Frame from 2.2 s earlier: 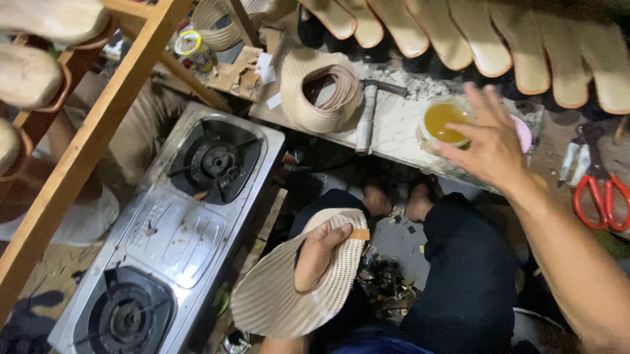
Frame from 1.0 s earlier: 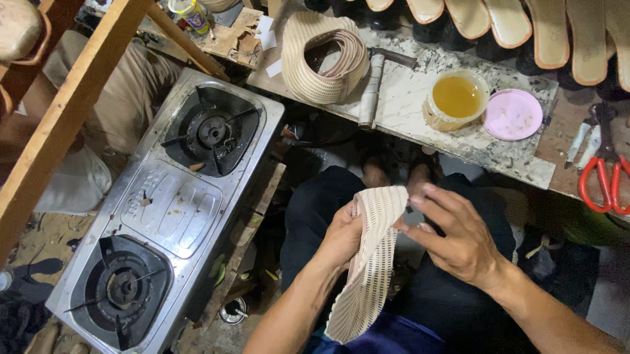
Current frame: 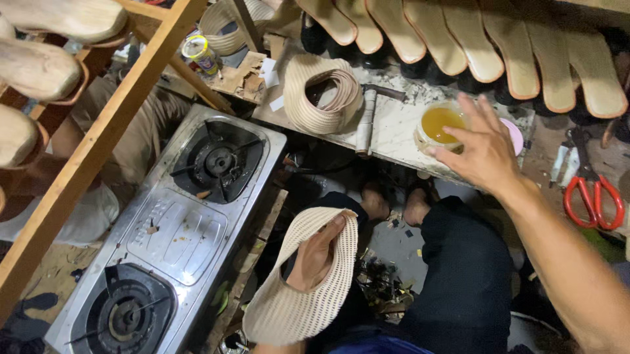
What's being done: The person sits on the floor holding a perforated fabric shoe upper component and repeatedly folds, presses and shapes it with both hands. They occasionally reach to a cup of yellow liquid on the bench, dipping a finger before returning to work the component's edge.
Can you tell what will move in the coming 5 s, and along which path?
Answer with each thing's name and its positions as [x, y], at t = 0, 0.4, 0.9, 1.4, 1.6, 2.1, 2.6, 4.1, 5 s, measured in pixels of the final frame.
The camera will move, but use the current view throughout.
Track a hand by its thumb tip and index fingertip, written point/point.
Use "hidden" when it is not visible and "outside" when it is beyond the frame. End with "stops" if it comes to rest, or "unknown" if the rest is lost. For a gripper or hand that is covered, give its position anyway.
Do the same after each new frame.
cream perforated fabric shoe upper: [305, 277] [349, 273] [356, 274] [330, 257] [321, 271] [350, 273] [352, 268] [355, 265] [345, 271]
left hand: [338, 219]/[352, 217] [356, 215]/[365, 209] [364, 211]/[376, 210] [330, 202]/[342, 197] [331, 208]/[343, 203] [355, 210]/[364, 202] [365, 210]/[372, 208] [361, 214]/[369, 208] [359, 223]/[370, 224]
right hand: [435, 153]/[446, 133] [397, 252]/[388, 224] [412, 240]/[391, 223] [430, 152]/[438, 125] [435, 148]/[447, 135] [397, 240]/[377, 219] [407, 237]/[381, 222] [403, 237]/[381, 220] [407, 182]/[410, 164]

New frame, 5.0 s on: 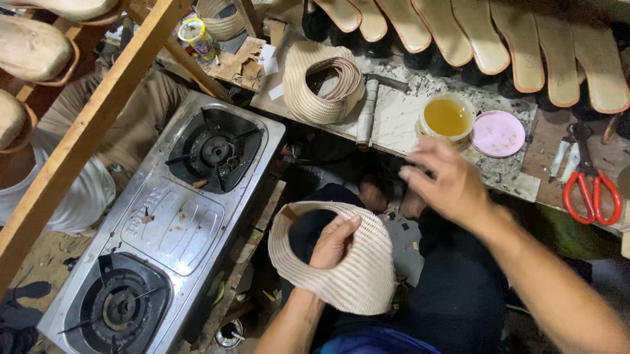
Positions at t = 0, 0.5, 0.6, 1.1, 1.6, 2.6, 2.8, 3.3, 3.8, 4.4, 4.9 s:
cream perforated fabric shoe upper: [343, 264] [341, 263] [345, 263] [350, 267] [345, 267] [344, 261] [350, 265] [346, 266] [337, 265] [345, 269] [339, 287]
left hand: [357, 217]/[368, 217] [355, 221]/[363, 221] [359, 220]/[366, 219] [367, 226]/[378, 225] [361, 219]/[371, 216] [360, 224]/[373, 225] [372, 230]/[384, 230] [363, 228]/[376, 229] [351, 240]/[366, 244] [366, 240]/[385, 239] [364, 244]/[380, 236]
right hand: [407, 176]/[410, 157] [428, 187]/[434, 186] [409, 229]/[405, 211] [408, 242]/[385, 228] [413, 243]/[385, 231] [403, 233]/[387, 215] [398, 237]/[381, 219] [408, 246]/[387, 233] [430, 146]/[444, 115] [406, 248]/[389, 229] [403, 247]/[394, 219]

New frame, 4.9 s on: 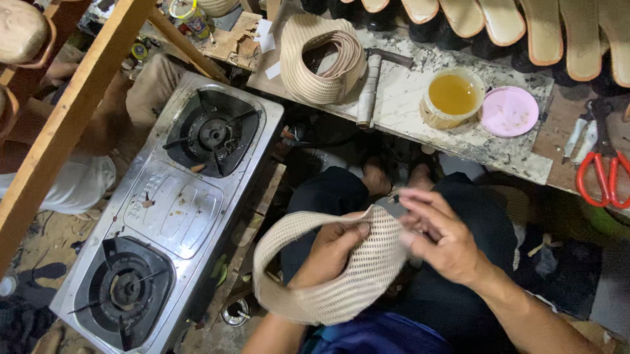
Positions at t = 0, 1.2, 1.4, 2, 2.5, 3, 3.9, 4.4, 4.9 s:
cream perforated fabric shoe upper: [340, 270] [347, 268] [346, 272] [338, 255] [341, 254] [347, 265] [345, 250] [351, 254] [347, 240]
left hand: [365, 228]/[381, 221] [371, 235]/[386, 227] [372, 239]/[387, 230] [356, 216]/[371, 225] [362, 223]/[372, 207] [369, 239]/[384, 225] [358, 217]/[370, 200] [363, 221]/[373, 202] [354, 211]/[362, 204]
right hand: [405, 232]/[396, 203] [420, 230]/[401, 214] [415, 229]/[395, 217] [423, 136]/[436, 108] [419, 197]/[416, 182] [415, 209]/[399, 195] [408, 186]/[407, 162] [417, 191]/[395, 178] [435, 126]/[451, 103]

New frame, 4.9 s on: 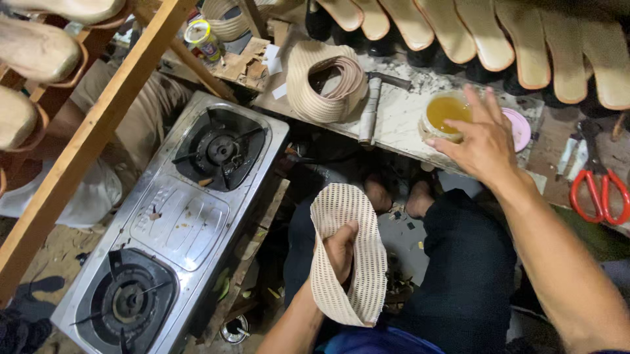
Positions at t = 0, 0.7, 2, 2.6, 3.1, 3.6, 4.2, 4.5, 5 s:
cream perforated fabric shoe upper: [348, 254] [357, 263] [348, 250] [351, 257] [346, 245] [338, 250] [346, 241] [351, 245] [354, 240]
left hand: [355, 225]/[363, 218] [365, 237]/[369, 218] [363, 224]/[368, 222] [371, 229]/[378, 224] [360, 220]/[364, 213] [358, 230]/[368, 240] [372, 221]/[383, 224] [377, 227]/[388, 231] [387, 233]/[390, 234]
right hand: [433, 144]/[448, 121] [404, 230]/[389, 212] [431, 176]/[437, 172] [412, 248]/[391, 239] [388, 247]/[383, 216] [437, 148]/[449, 129] [404, 258]/[389, 234] [410, 247]/[390, 228] [401, 238]/[408, 192]

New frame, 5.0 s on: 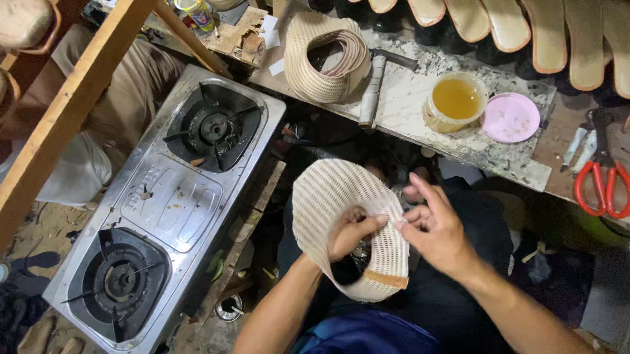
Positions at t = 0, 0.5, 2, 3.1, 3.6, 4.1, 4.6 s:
cream perforated fabric shoe upper: [349, 226] [381, 207] [346, 203] [341, 220] [335, 216] [357, 240] [329, 213]
left hand: [384, 220]/[386, 221] [362, 215]/[365, 219] [378, 214]/[391, 214] [367, 208]/[375, 203] [370, 204]/[377, 193] [368, 205]/[374, 201] [361, 201]/[372, 195]
right hand: [398, 225]/[407, 179] [441, 126]/[458, 102] [408, 229]/[396, 211] [402, 245]/[379, 229] [411, 245]/[389, 236] [454, 141]/[461, 114] [414, 204]/[408, 189]

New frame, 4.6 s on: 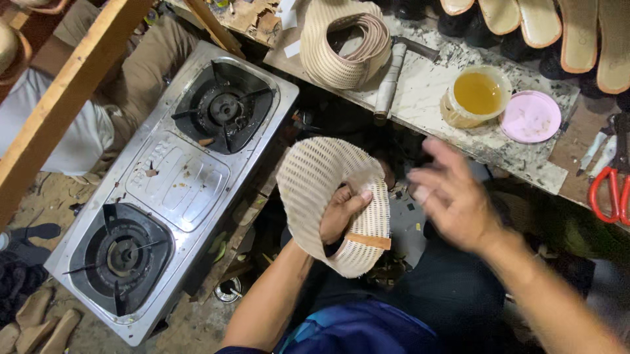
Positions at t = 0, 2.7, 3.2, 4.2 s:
cream perforated fabric shoe upper: [335, 203] hidden [481, 327] [460, 304]
left hand: [368, 193]/[379, 188] [407, 236]/[403, 228] [369, 244]/[369, 239] [331, 249]/[332, 244]

